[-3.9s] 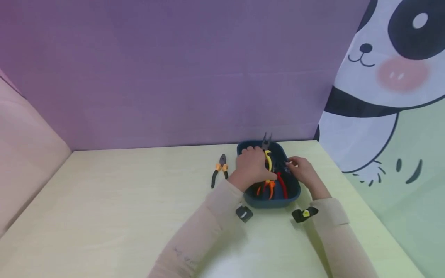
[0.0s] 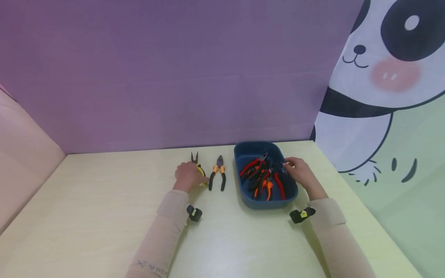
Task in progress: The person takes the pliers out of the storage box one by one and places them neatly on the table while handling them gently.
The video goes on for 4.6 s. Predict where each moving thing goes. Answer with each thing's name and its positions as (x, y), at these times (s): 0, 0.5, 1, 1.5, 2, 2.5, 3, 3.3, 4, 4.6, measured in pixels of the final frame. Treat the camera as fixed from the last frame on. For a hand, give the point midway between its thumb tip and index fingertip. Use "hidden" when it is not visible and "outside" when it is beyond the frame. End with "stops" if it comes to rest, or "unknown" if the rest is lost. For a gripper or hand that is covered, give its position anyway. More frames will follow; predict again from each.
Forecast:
left hand: (203, 178) (203, 177) (203, 179) (204, 178) (204, 173) (213, 169) (227, 166) (234, 162) (247, 164) (256, 167)

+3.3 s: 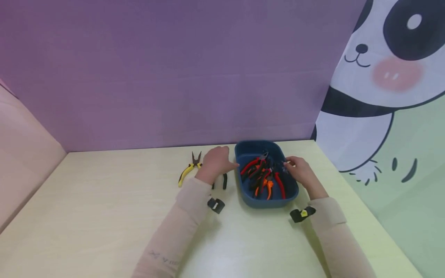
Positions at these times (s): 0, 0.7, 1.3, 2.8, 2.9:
left hand: (234, 161) (247, 163) (256, 166) (261, 163) (260, 165)

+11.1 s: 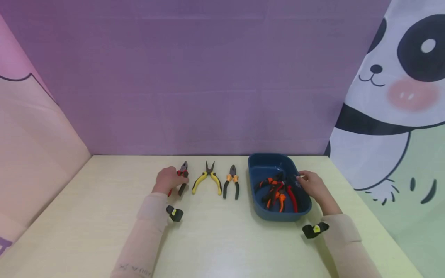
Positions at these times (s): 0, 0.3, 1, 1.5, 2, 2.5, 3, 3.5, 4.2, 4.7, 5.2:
left hand: (183, 181) (185, 180) (189, 179) (191, 179) (191, 180) (191, 182) (191, 183) (188, 181) (197, 174) (214, 175) (232, 172)

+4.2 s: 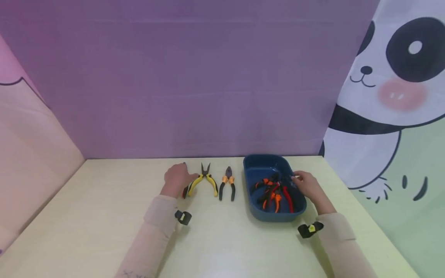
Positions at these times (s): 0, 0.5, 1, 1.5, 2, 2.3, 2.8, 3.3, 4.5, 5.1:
left hand: (193, 176) (210, 176) (228, 174) (245, 175) (258, 179) (263, 183) (270, 189) (278, 190) (284, 191) (284, 192)

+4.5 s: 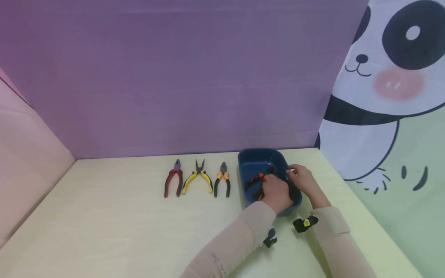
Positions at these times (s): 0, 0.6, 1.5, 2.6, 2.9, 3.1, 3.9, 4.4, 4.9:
red and black pliers: hidden hidden hidden hidden hidden hidden (280, 182) (277, 179) (271, 179)
left hand: (284, 190) (284, 191) (279, 188) (281, 191) (279, 189) (280, 189) (280, 193) (277, 191) (271, 191)

